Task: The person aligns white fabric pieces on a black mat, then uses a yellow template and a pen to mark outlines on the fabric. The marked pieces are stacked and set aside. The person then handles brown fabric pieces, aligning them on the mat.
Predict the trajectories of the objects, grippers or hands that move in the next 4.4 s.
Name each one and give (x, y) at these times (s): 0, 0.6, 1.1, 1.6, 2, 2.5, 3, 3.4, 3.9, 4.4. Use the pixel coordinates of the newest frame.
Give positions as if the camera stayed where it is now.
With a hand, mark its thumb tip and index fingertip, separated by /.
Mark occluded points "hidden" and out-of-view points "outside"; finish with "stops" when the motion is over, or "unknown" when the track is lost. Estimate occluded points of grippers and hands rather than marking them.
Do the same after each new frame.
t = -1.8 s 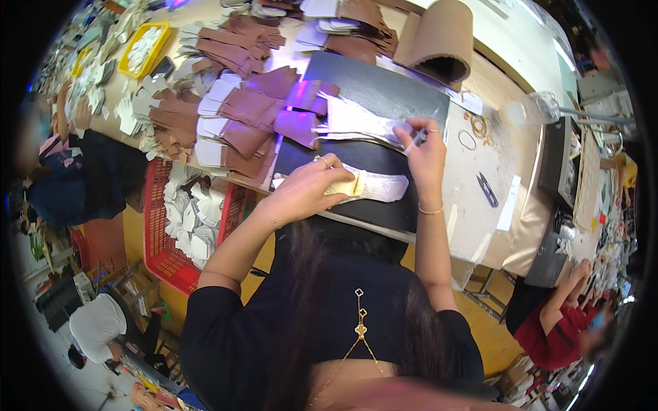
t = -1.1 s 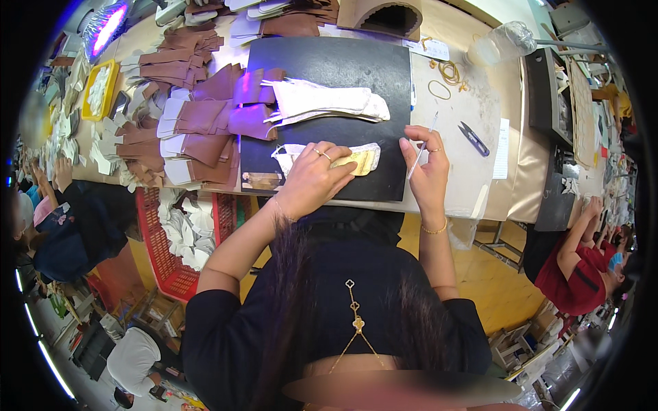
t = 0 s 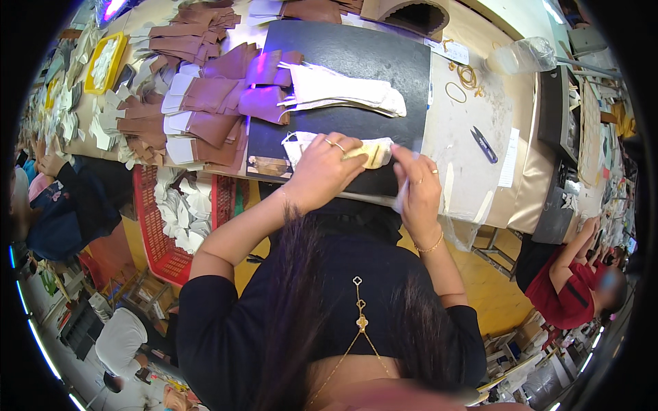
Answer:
yellow template: (366, 154) (307, 99) (209, 90) (386, 202) (380, 195) (372, 187) (355, 155) (371, 145) stops
thin marking pen: (402, 190) (383, 167) (411, 130) (388, 135) (383, 151) (402, 84) (416, 156) (422, 170) (433, 164) (409, 163)
white fabric piece: (343, 152) (338, 155) (326, 150) (316, 148) (323, 175) (332, 87) stops
left hand: (359, 168)/(363, 155) (305, 122)/(300, 103) (219, 109)/(205, 88) (368, 218)/(380, 201) (378, 201)/(388, 167) (362, 206)/(371, 187) (347, 177)/(351, 157) (366, 161)/(370, 147) stops
right hand: (387, 169)/(389, 158) (370, 173)/(372, 169) (370, 140)/(386, 134) (350, 148)/(361, 141) (342, 178)/(354, 166) (375, 84)/(385, 81) (411, 134)/(408, 132) (419, 144)/(411, 141) (423, 147)/(412, 142) (391, 144)/(394, 148)

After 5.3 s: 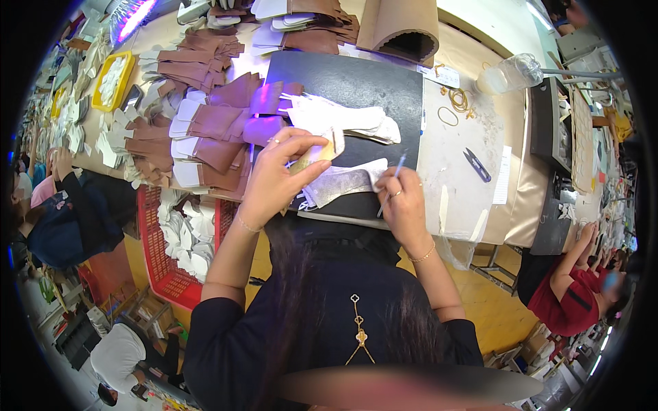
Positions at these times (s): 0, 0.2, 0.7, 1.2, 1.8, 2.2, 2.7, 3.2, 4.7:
yellow template: (320, 150) (346, 167) (356, 192) (357, 174) (368, 172) (371, 172) (373, 170) (327, 174) (367, 178)
thin marking pen: (394, 179) (380, 220) (437, 151) (417, 176) (424, 190) (416, 189) (390, 200) (397, 168) (426, 183)
white fabric piece: (345, 181) (355, 203) (329, 185) (331, 124) (331, 124) (331, 124) (331, 124) (331, 124) hidden
white fabric piece: hidden (310, 174) (310, 174) (310, 174) (310, 174) (310, 174) (310, 174) (354, 177) (334, 124)
left hand: (324, 165)/(322, 142) (345, 181)/(347, 161) (350, 202)/(360, 178) (352, 191)/(354, 175) (361, 187)/(365, 173) (364, 187)/(368, 175) (362, 187)/(368, 174) (333, 194)/(336, 167) (360, 193)/(364, 181)
right hand: (375, 189)/(380, 182) (363, 224)/(369, 217) (403, 137)/(417, 131) (404, 159)/(407, 154) (415, 167)/(407, 158) (401, 173)/(394, 171) (376, 185)/(383, 189) (372, 174)/(386, 163) (412, 163)/(420, 155)

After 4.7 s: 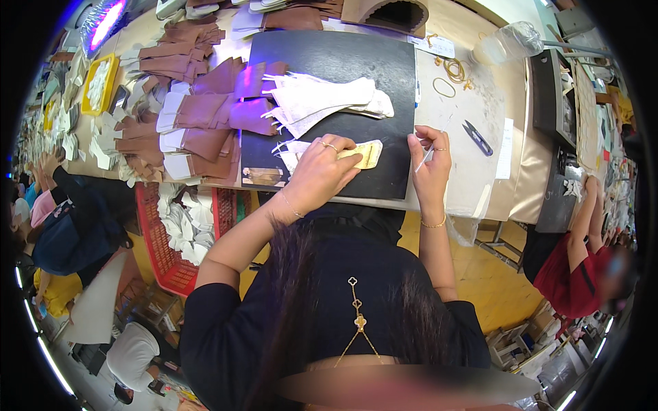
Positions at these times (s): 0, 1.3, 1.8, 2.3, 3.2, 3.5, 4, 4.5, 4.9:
yellow template: (361, 155) (368, 153) (369, 153) (315, 133) (344, 168) (353, 159) (363, 153) stops
thin marking pen: (424, 158) (389, 193) (386, 187) (385, 146) (452, 153) (407, 113) (434, 146) (413, 161) (403, 156)
white fabric piece: (300, 156) (300, 156) (300, 156) (300, 156) (323, 156) (319, 96) stops
left hand: (355, 171)/(358, 158) (355, 174)/(359, 158) (355, 174)/(360, 158) (322, 150)/(318, 125) (334, 176)/(337, 156) (347, 176)/(351, 160) (356, 169)/(357, 157) (355, 167)/(360, 158) (350, 167)/(360, 157)
right hand: (408, 137)/(416, 129) (369, 165)/(376, 170) (363, 180)/(373, 180) (368, 161)/(365, 143) (392, 139)/(395, 128) (381, 106)/(387, 78) (412, 135)/(419, 114) (395, 147)/(392, 147) (375, 152)/(380, 153)

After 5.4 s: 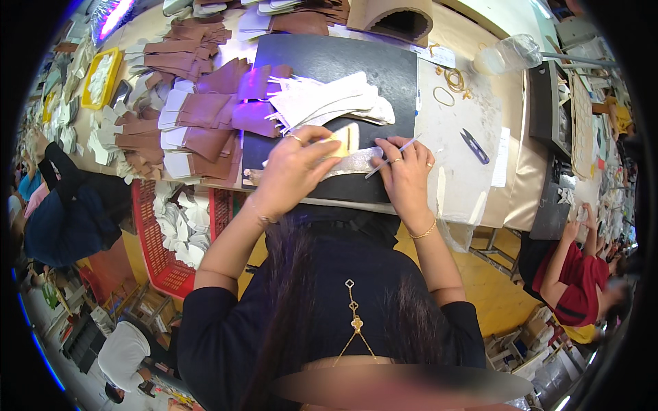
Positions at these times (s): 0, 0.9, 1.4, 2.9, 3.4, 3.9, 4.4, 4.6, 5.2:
yellow template: (341, 142) (334, 170) (349, 172) (361, 157) (340, 148) (336, 157) (342, 162) (345, 163) (364, 158)
thin marking pen: (392, 156) (397, 197) (401, 94) (382, 190) (388, 159) (370, 195) (401, 104) (386, 91) (423, 172)
white fabric piece: (352, 163) (309, 245) (319, 100) (318, 101) (318, 101) (318, 101) (318, 101) hidden hidden
white fabric piece: hidden (351, 161) (351, 161) (351, 161) (351, 161) (349, 182) (329, 117) (319, 99) (321, 100)
left hand: (335, 162)/(336, 145) (330, 183)/(338, 157) (344, 190)/(348, 170) (354, 180)/(359, 162) (335, 168)/(334, 150) (335, 170)/(337, 153) (335, 174)/(339, 161) (339, 178)/(341, 165) (359, 173)/(362, 161)
right hand: (379, 160)/(380, 143) (370, 237)/(370, 231) (371, 92)/(382, 80) (364, 174)/(369, 167) (373, 163)/(375, 146) (360, 194)/(363, 190) (368, 103)/(380, 95) (359, 91)/(371, 76) (413, 148)/(416, 133)

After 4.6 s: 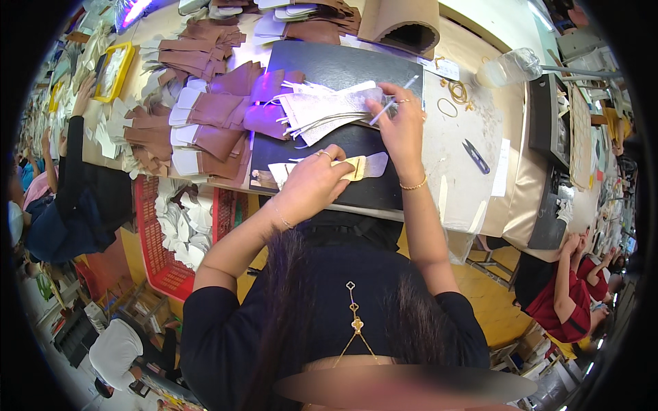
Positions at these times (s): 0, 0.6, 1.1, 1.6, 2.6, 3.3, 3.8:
yellow template: (352, 169) (370, 165) (370, 163) (361, 158) (344, 170) (356, 166) (366, 164)
thin marking pen: (393, 101) (426, 180) (392, 198) (398, 174) (383, 203) (406, 111) (439, 163)
white fabric piece: (368, 165) (368, 165) (368, 165) (368, 165) (332, 204) (332, 103) (332, 103)
left hand: (345, 183)/(348, 171) (364, 179)/(367, 168) (364, 180)/(368, 168) (357, 174)/(360, 160) (339, 181)/(343, 167) (352, 184)/(355, 170) (364, 180)/(366, 169)
right hand: (367, 100)/(379, 85) (417, 156)/(421, 142) (376, 179)/(379, 173) (381, 174)/(386, 158) (374, 201)/(373, 197) (392, 106)/(405, 87) (428, 153)/(433, 136)

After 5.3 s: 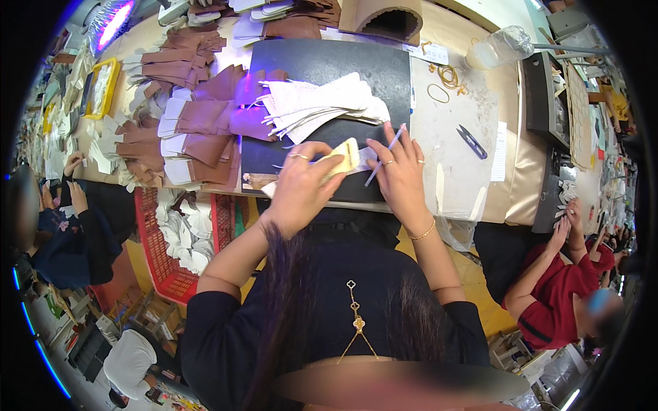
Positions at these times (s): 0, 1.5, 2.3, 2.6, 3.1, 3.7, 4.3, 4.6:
yellow template: (340, 159) (388, 174) (404, 149) (450, 88) (459, 102) (459, 102) (459, 102) hidden
thin marking pen: (385, 155) (356, 85) (417, 165) (445, 119) hidden hidden hidden hidden
stack of white fabric pieces: (323, 105) (323, 105) (361, 99) (361, 101) (375, 86) (289, 0) (407, 45) (459, 82)
white fabric piece: (360, 160) (288, 110) hidden hidden hidden hidden hidden hidden
small brown fabric piece: hidden hidden hidden hidden hidden hidden (328, 114) (300, 98)
left hand: (339, 177)/(339, 158) (373, 194)/(378, 179) (320, 120)/(334, 75) (322, 122)/(350, 82) (325, 114)/(359, 52) (340, 29)/outside (306, 107)/(331, 85) (307, 110)/(307, 97)
right hand: (371, 163)/(371, 142) (332, 96)/(332, 84) (399, 161)/(402, 153) (444, 113)/(452, 98) (406, 117)/(416, 86) (275, 85)/(311, 18) (405, 63)/(416, 33) (450, 106)/(455, 71)

